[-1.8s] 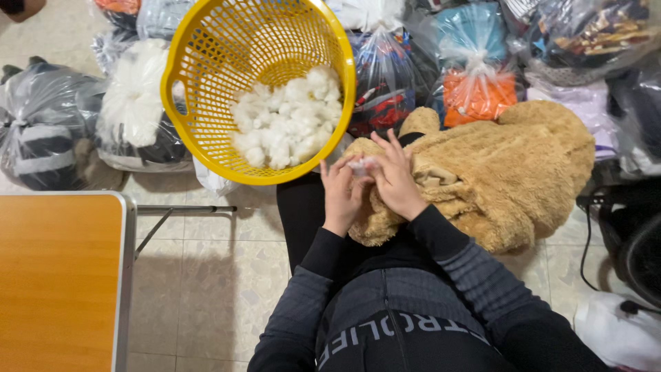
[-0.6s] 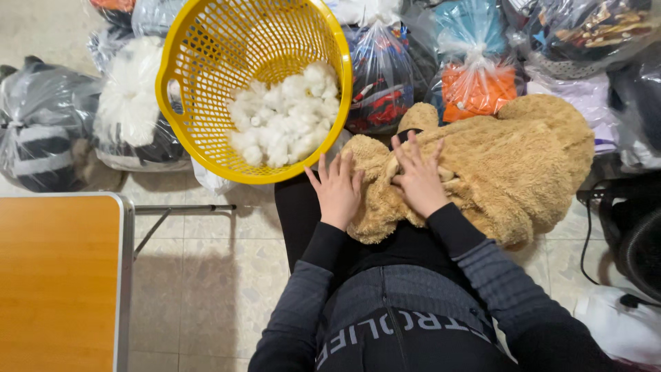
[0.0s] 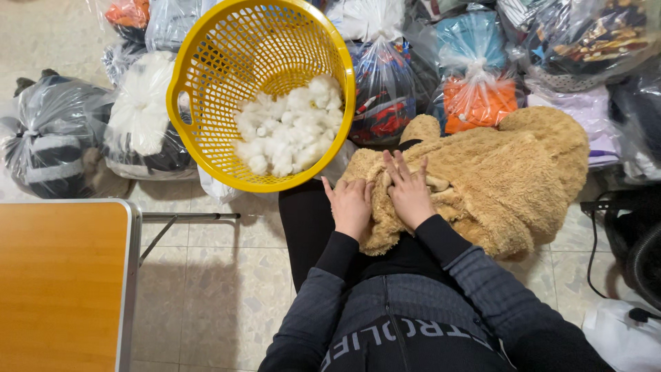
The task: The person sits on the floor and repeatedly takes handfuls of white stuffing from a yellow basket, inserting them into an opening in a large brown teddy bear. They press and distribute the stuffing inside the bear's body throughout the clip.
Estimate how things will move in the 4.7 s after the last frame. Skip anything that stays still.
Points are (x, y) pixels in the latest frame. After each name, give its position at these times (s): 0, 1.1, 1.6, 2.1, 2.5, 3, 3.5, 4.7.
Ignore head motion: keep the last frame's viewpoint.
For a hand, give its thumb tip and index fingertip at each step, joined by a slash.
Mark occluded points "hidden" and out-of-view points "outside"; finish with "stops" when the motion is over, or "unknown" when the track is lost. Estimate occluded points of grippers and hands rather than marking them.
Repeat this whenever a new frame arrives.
left hand: (370, 185)/(365, 189) (368, 182)/(361, 181) (360, 178)/(355, 181) (406, 199)/(410, 178) (327, 161)/(297, 143) (386, 192)/(378, 192) (381, 227)/(381, 217) (366, 174)/(363, 176)
right hand: (394, 193)/(400, 199) (403, 201)/(411, 204) (430, 199)/(431, 201) (415, 190)/(414, 190) (422, 188)/(424, 188) (406, 206)/(404, 198) (411, 222)/(411, 224) (393, 190)/(397, 189)

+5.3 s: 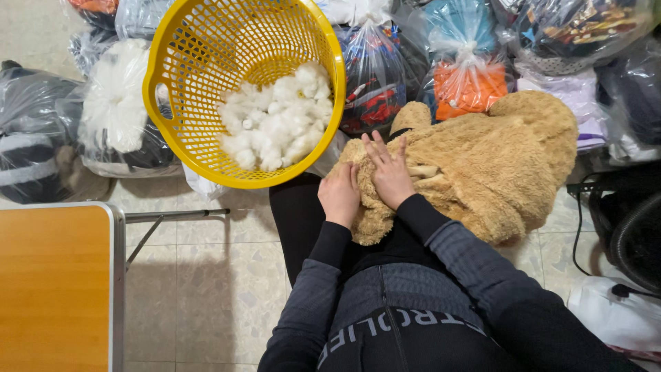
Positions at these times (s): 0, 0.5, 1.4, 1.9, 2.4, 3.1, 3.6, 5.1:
white stuffing clump: hidden hidden (393, 159) (341, 150) hidden hidden hidden hidden
left hand: (355, 166)/(352, 167) (348, 170)/(348, 165) (375, 180)/(359, 151) (340, 159)/(329, 152) (334, 159)/(330, 145) (344, 186)/(331, 162) (354, 181)/(354, 170) (360, 185)/(352, 182)
right hand: (383, 176)/(383, 178) (412, 176)/(402, 183) (412, 158)/(401, 154) (378, 169)/(385, 156) (424, 169)/(425, 168) (390, 178)/(392, 182) (384, 181)/(383, 178) (437, 183)/(411, 136)

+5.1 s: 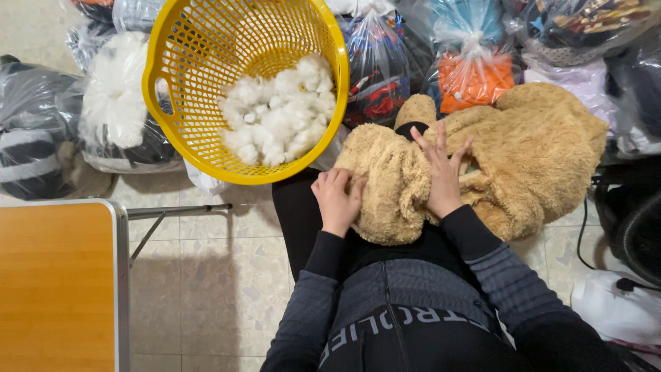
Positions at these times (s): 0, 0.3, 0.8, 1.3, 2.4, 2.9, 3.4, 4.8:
white stuffing clump: hidden hidden (473, 150) (394, 162) hidden hidden hidden hidden
left hand: (362, 181)/(353, 177) (335, 166)/(329, 166) (318, 178)/(315, 176) (395, 182)/(389, 157) (365, 216)/(369, 210) (365, 217)/(366, 212) (371, 216)/(371, 211) (340, 178)/(333, 177)
right hand: (440, 178)/(413, 131) (430, 180)/(424, 180) (504, 156)/(497, 157) (419, 164)/(405, 159) (438, 189)/(437, 197) (410, 186)/(414, 190) (399, 165)/(391, 138) (415, 179)/(409, 185)

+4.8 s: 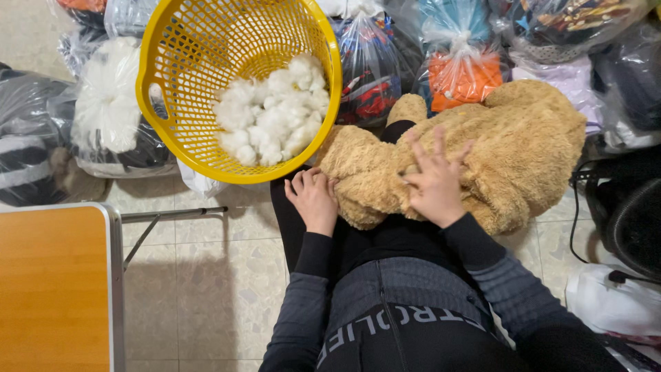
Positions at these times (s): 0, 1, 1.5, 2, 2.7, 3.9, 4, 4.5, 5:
white stuffing clump: hidden (409, 161) (308, 110) hidden hidden hidden hidden hidden hidden
left hand: (333, 180)/(326, 179) (403, 182)/(394, 157) (306, 133)/(303, 131) (272, 152)/(246, 135) (344, 170)/(338, 163) (343, 166)/(343, 165) (343, 164)/(343, 163) (347, 170)/(347, 166) (345, 182)/(336, 177)
right hand: (407, 180)/(402, 185) (434, 159)/(421, 147) (356, 148)/(353, 121) (318, 225)/(314, 220) (393, 178)/(391, 173) (373, 178)/(356, 159) (376, 182)/(355, 156) (361, 187)/(340, 167) (373, 194)/(347, 157)

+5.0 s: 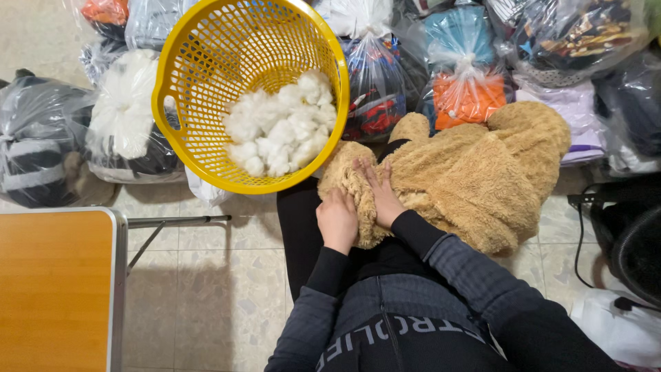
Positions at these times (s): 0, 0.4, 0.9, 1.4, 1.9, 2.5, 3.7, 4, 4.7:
white stuffing clump: hidden hidden hidden (411, 185) (408, 183) hidden (418, 183) (421, 194) (436, 186)
left hand: (349, 193)/(340, 188) (351, 187)/(348, 192) (336, 190)/(333, 192) (329, 195)/(325, 196) (397, 184)/(395, 174) (377, 188)/(369, 190) (392, 190)/(392, 181) (401, 190)/(397, 190) (418, 189)/(410, 173)
right hand: (377, 205)/(352, 168) (377, 198)/(358, 168) (404, 197)/(409, 202) (452, 168)/(455, 181) (415, 186)/(426, 187) (401, 194)/(403, 197) (439, 188)/(432, 181) (428, 204)/(426, 188) (425, 188)/(420, 179)

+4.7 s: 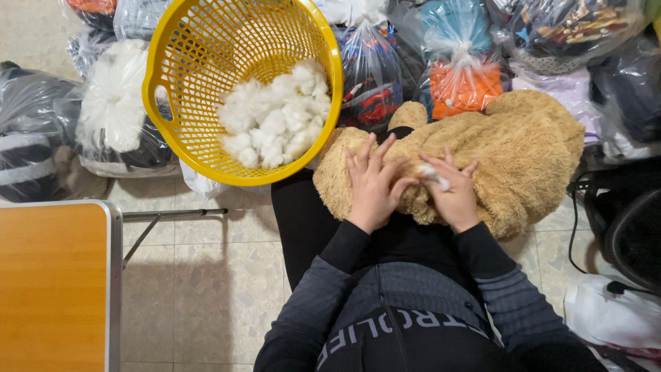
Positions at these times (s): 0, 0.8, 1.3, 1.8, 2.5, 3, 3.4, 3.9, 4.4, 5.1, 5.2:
white stuffing clump: (433, 176) (422, 166) (347, 150) hidden hidden hidden hidden hidden hidden hidden hidden
left hand: (414, 179)/(406, 163) (397, 191)/(381, 153) (343, 161)/(332, 141) (313, 154)/(287, 134) (349, 174)/(347, 166) (351, 194)/(351, 185) (345, 184)/(338, 173) (363, 195)/(360, 185) (354, 185)/(353, 175) (324, 206)/(320, 203) (325, 205)/(321, 202)
right hand: (421, 178)/(417, 170) (444, 164)/(431, 147) (351, 174)/(369, 131) (396, 165)/(399, 165) (401, 193)/(399, 185) (386, 183)/(387, 183) (386, 190)/(391, 192) (396, 190)/(366, 156) (393, 184)/(367, 153) (421, 176)/(426, 171) (429, 173)/(436, 168)

